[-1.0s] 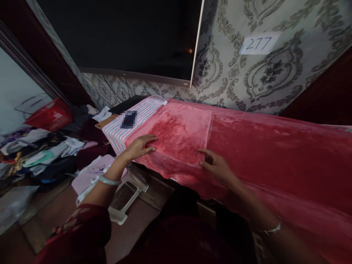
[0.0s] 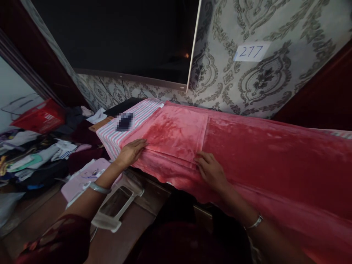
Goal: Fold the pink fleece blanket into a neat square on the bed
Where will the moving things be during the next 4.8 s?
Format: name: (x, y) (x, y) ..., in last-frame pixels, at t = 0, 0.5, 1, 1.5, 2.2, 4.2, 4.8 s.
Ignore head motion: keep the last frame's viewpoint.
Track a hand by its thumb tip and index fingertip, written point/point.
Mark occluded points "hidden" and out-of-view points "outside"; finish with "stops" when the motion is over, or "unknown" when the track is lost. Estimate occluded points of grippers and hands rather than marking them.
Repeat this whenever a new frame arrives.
pink fleece blanket: (215, 141) (218, 141) (216, 141) (212, 144) (225, 140) (218, 141) (209, 137)
left hand: (143, 148)/(149, 144) (181, 167)/(188, 152) (188, 139)/(191, 132) (206, 119)/(206, 115) unknown
right hand: (200, 163)/(192, 161) (198, 163)/(191, 160) (196, 165)/(190, 161) (195, 169)/(192, 162) outside outside/(339, 137) (242, 172)/(236, 149)

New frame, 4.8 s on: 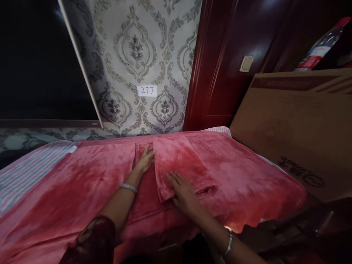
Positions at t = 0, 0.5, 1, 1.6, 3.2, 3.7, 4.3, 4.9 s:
left hand: (156, 151)/(150, 144) (150, 153)/(152, 144) (151, 156)/(147, 147) (155, 173)/(147, 153) unknown
right hand: (176, 197)/(165, 176) (169, 192)/(156, 176) (164, 191)/(154, 180) (202, 187)/(207, 166) (208, 192)/(202, 174) (208, 195)/(203, 173) (204, 197)/(202, 172) (205, 200)/(205, 174)

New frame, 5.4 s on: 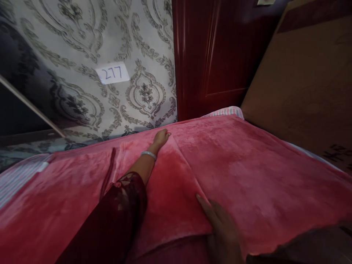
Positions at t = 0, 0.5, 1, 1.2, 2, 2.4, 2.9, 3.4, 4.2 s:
pink fleece blanket: (115, 187) (112, 199) (110, 206) (107, 201) (104, 208) stops
left hand: (170, 134)/(169, 135) (144, 150)/(140, 143) (144, 164)/(139, 153) (154, 219)/(153, 187) (120, 252)/(135, 230) (113, 262)/(129, 248) (129, 250)/(129, 248) (109, 261)/(121, 240) (104, 254)/(120, 230)
right hand: (216, 225)/(202, 199) (215, 228)/(200, 197) (214, 227)/(200, 196) (212, 225)/(200, 195) (210, 218)/(202, 190) (211, 221)/(200, 191) (205, 214)/(201, 191) (207, 216)/(203, 191) (207, 218)/(204, 193)

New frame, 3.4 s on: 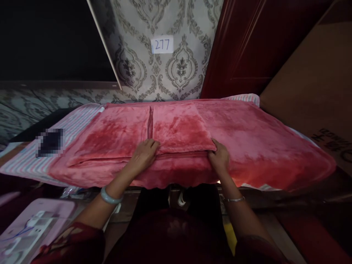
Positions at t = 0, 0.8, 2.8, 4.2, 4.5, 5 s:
left hand: (154, 153)/(160, 147) (154, 147)/(159, 143) (155, 138)/(150, 126) (156, 152)/(157, 135) (158, 136)/(155, 126) (160, 112)/(156, 107)
right hand: (210, 150)/(210, 139) (210, 150)/(211, 140) (213, 150)/(209, 139) (160, 112)/(159, 107) (182, 112)/(183, 107) (195, 113)/(196, 112)

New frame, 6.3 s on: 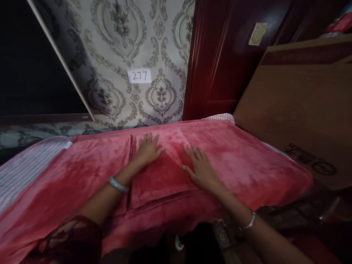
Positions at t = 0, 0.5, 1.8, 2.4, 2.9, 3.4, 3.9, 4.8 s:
pink fleece blanket: (132, 166) (133, 171) (130, 175) (133, 169) (134, 168) (134, 172) stops
left hand: (161, 151)/(157, 138) (165, 170)/(162, 154) (152, 193)/(144, 176) (143, 158)/(137, 151) unknown
right hand: (184, 167)/(184, 150) (181, 179)/(180, 165) (200, 174)/(199, 163) (185, 145)/(187, 150) (187, 143)/(188, 146) (177, 134)/(180, 131) (178, 135)/(180, 132) (196, 161)/(195, 155)

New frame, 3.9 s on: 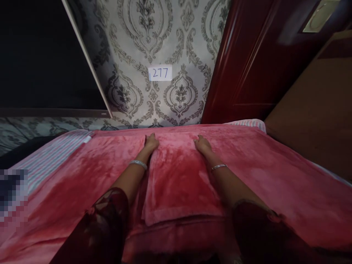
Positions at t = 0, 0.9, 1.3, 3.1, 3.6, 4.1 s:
pink fleece blanket: (145, 175) (144, 176) (141, 180) (119, 182) (159, 201) (169, 213)
left hand: (158, 142)/(154, 133) (173, 225)/(176, 195) (169, 223)/(169, 198) unknown
right hand: (195, 140)/(198, 137) (216, 174)/(214, 166) (227, 189)/(215, 175) (159, 164)/(158, 159) (239, 219)/(234, 231) outside/(226, 234)

